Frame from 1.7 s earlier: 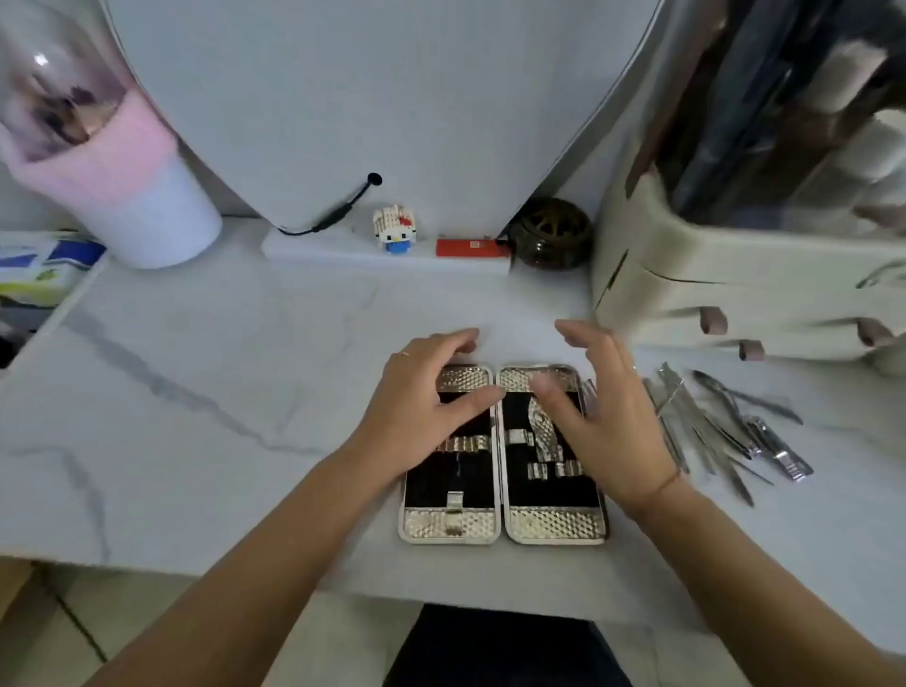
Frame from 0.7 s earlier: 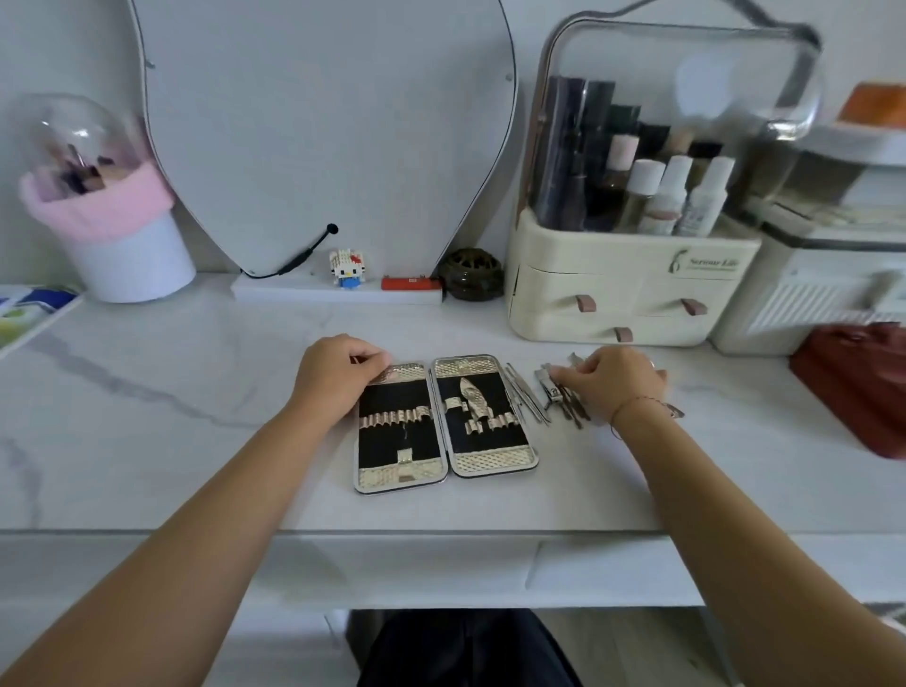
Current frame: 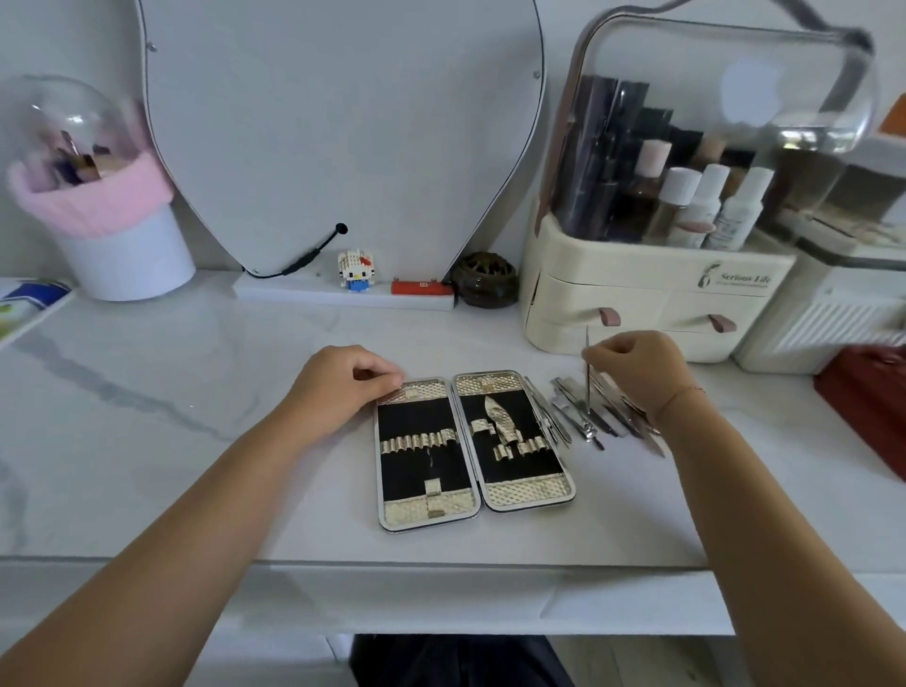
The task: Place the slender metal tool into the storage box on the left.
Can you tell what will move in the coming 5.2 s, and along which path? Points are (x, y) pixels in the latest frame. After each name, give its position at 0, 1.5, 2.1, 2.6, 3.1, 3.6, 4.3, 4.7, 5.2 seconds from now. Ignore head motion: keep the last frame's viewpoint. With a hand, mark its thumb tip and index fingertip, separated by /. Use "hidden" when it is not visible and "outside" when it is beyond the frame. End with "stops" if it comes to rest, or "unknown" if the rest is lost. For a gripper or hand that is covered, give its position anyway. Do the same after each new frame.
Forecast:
thin hooked metal pick: (587, 371) (424, 425) (427, 427) (430, 444) stops
slender pointed metal tool: hidden hidden hidden hidden hidden hidden (484, 380) (433, 399) (435, 424)
right hand: (588, 353)/(594, 369) (435, 382)/(415, 390) (427, 389)/(414, 383) (436, 401)/(419, 396) (562, 386)/(572, 385) (569, 389)/(576, 397) (482, 371)/(472, 345) (432, 369)/(429, 357) (435, 381)/(421, 380)

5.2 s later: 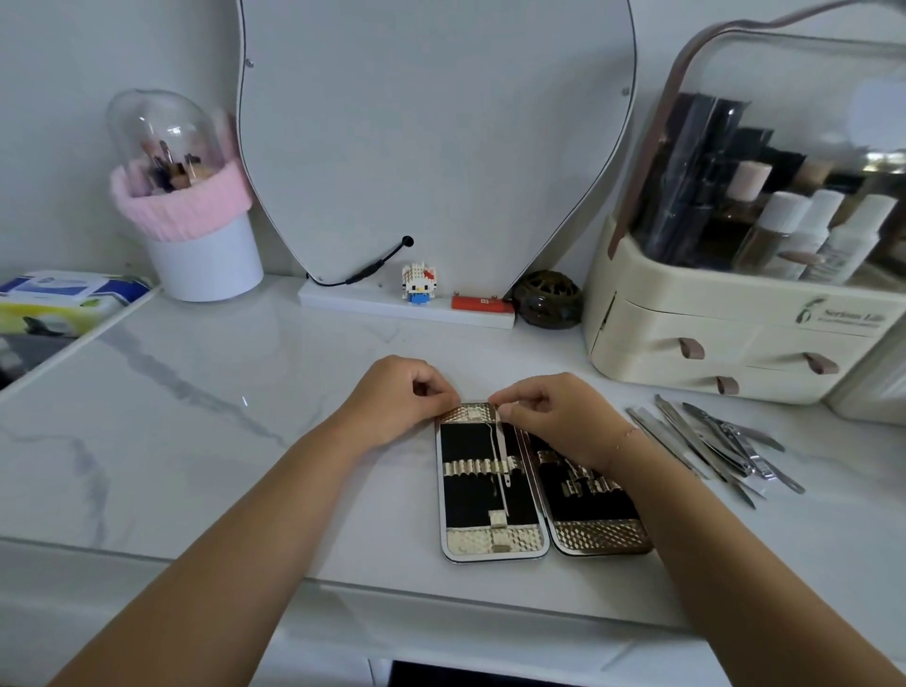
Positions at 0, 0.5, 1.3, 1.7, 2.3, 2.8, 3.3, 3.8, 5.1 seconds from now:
flat straight metal tool: hidden hidden hidden hidden hidden (674, 435) (667, 416) (617, 405) (479, 456)
right hand: (500, 403)/(485, 401) (511, 421)/(487, 411) (646, 427)/(656, 437) (652, 424)/(655, 438) (641, 419)/(644, 418) (636, 422)/(638, 425) (646, 397)/(647, 409) (604, 389)/(600, 381) (469, 406)/(471, 413)

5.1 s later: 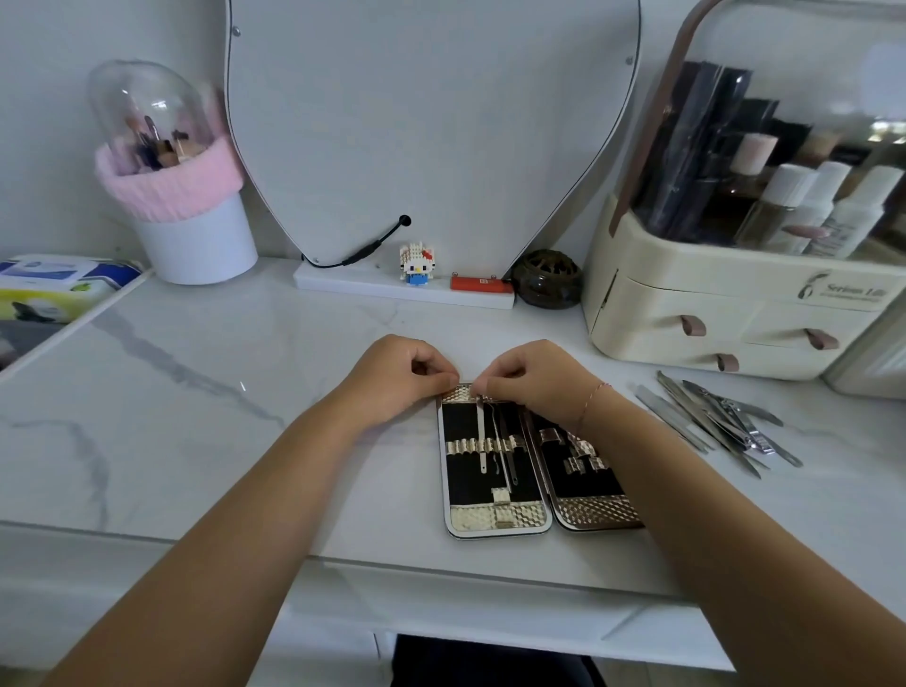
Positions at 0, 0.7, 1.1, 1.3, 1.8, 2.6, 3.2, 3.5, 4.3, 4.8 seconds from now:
slender metal cuticle pusher: hidden hidden hidden hidden (662, 424) (637, 384) (476, 399) (473, 413) (475, 451) (475, 451)
right hand: (470, 385)/(472, 393) (619, 383)/(618, 380) (632, 406)/(637, 406) (635, 407)/(643, 417) (640, 408)/(643, 419) (612, 351)/(606, 358) (478, 366)/(478, 352) (474, 378)/(469, 367) (516, 382)/(508, 382) (651, 438)/(653, 437)

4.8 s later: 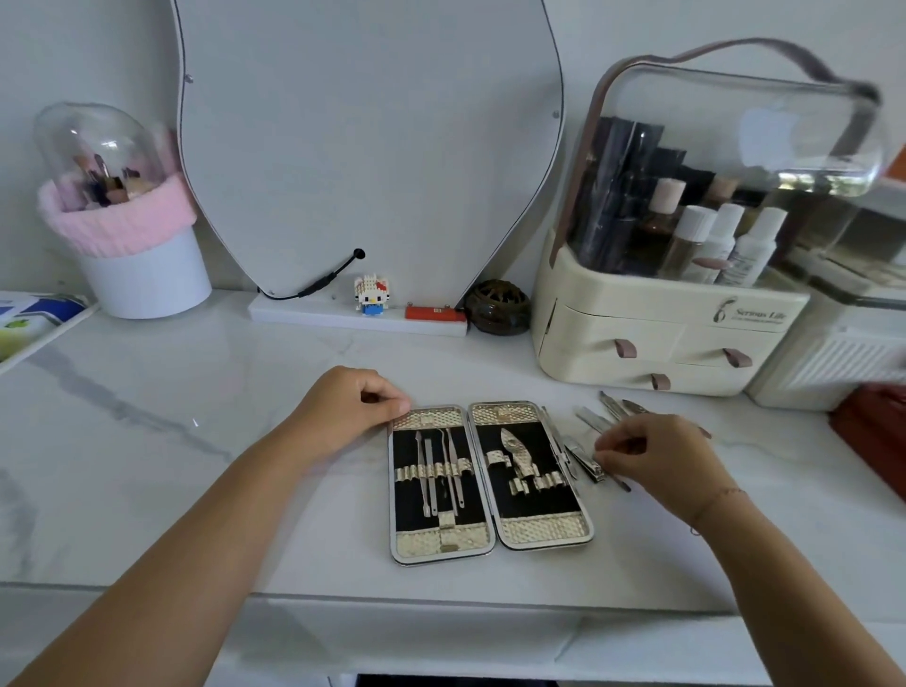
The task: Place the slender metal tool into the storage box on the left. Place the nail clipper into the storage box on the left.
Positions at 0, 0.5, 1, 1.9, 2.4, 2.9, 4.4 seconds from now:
slender spoon-tipped metal tool: (606, 467) (608, 453) (542, 416) (413, 442) (413, 472) stops
large silver nail clipper: (582, 460) (582, 460) (582, 460) hidden hidden hidden (483, 439)
left hand: (407, 406)/(412, 406) (410, 406)/(413, 403) (413, 406)/(416, 406) (408, 404)/(404, 407) (407, 403)/(402, 407) (407, 404)/(402, 407) (497, 448)/(507, 445)
right hand: (593, 456)/(594, 454) (608, 443)/(614, 459) (530, 409)/(527, 393) (412, 412)/(409, 407) (407, 416)/(422, 439) (467, 407)/(448, 405) (494, 455)/(502, 452)

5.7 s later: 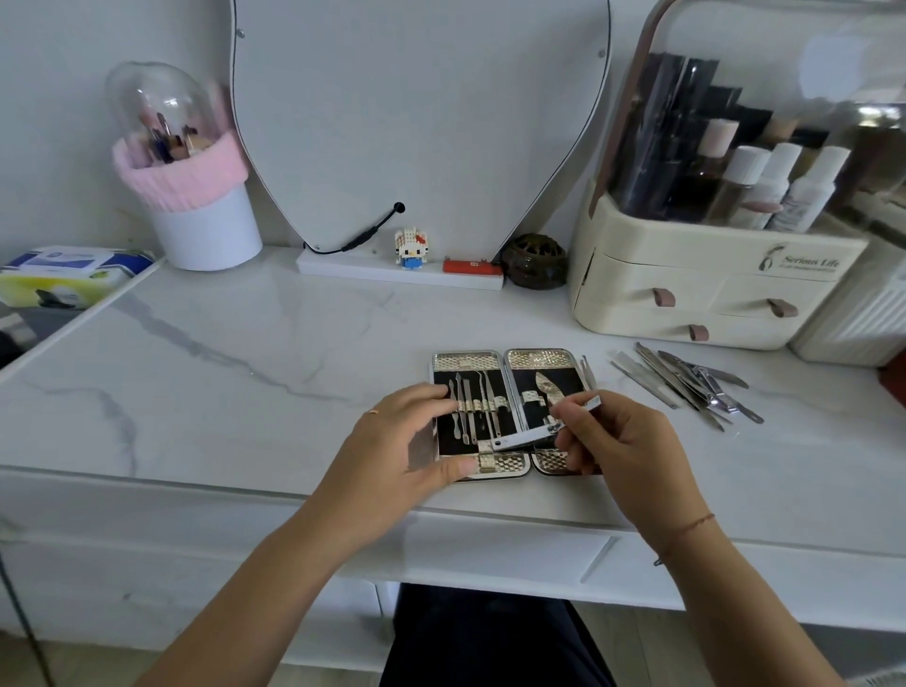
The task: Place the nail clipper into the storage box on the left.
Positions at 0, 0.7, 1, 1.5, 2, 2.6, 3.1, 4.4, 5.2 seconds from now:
large silver nail clipper: (544, 428) (543, 432) (541, 432) (542, 433) (540, 434) (501, 440) (471, 447) (486, 447) (486, 447)
left hand: (482, 457)/(463, 396) (484, 476)/(459, 394) (487, 473)/(459, 395) (486, 475)/(460, 393) (487, 473)/(460, 394) (491, 480)/(465, 397) (484, 454)/(471, 393) (469, 450)/(467, 443) (471, 451)/(466, 446)
right hand: (562, 403)/(550, 416) (558, 409)/(547, 417) (560, 409)/(548, 417) (559, 411)/(551, 424) (556, 413)/(548, 426) (516, 410)/(508, 422) (477, 434)/(455, 380) (645, 375)/(642, 371) (703, 392)/(695, 382)

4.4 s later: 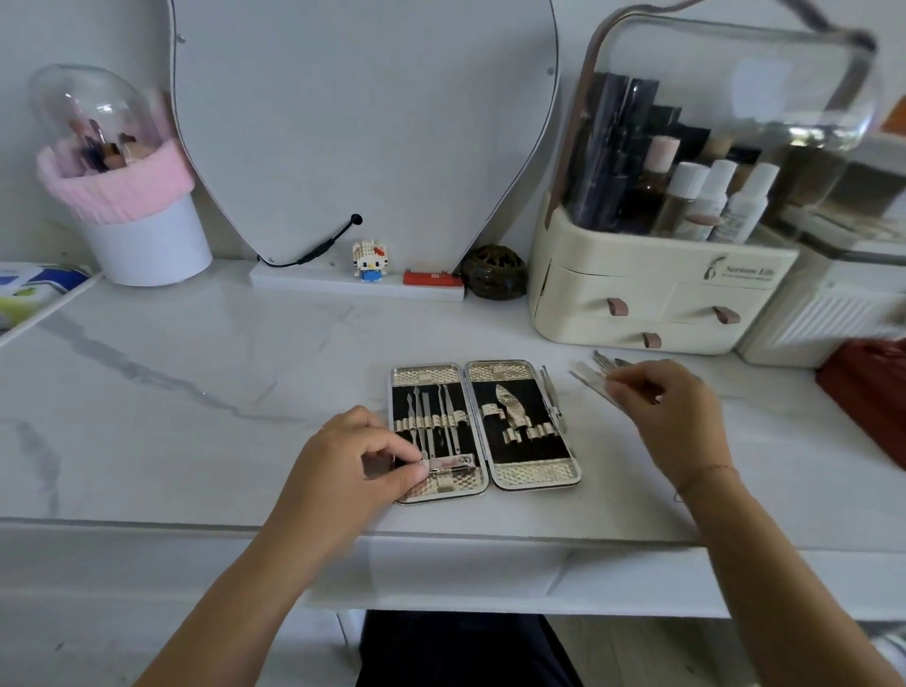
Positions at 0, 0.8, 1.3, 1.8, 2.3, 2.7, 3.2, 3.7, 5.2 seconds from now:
small silver nail clipper: hidden (673, 402) (670, 404) (642, 378) (448, 434) (439, 435) (451, 433) (444, 416) (437, 464)
left hand: (429, 467)/(426, 461) (431, 469)/(425, 464) (430, 468)/(424, 460) (420, 425)/(424, 411) (443, 426)/(449, 428) (435, 429)/(446, 439) (417, 422)/(423, 442) (417, 411)/(424, 442) (436, 452)/(441, 437)
right hand: (603, 384)/(600, 380) (658, 398)/(651, 389) (652, 399)/(657, 401) (637, 368)/(638, 372) (454, 429)/(450, 433) (443, 436)/(443, 436) (478, 398)/(472, 407) (467, 417)/(475, 412) (455, 460)/(444, 447)

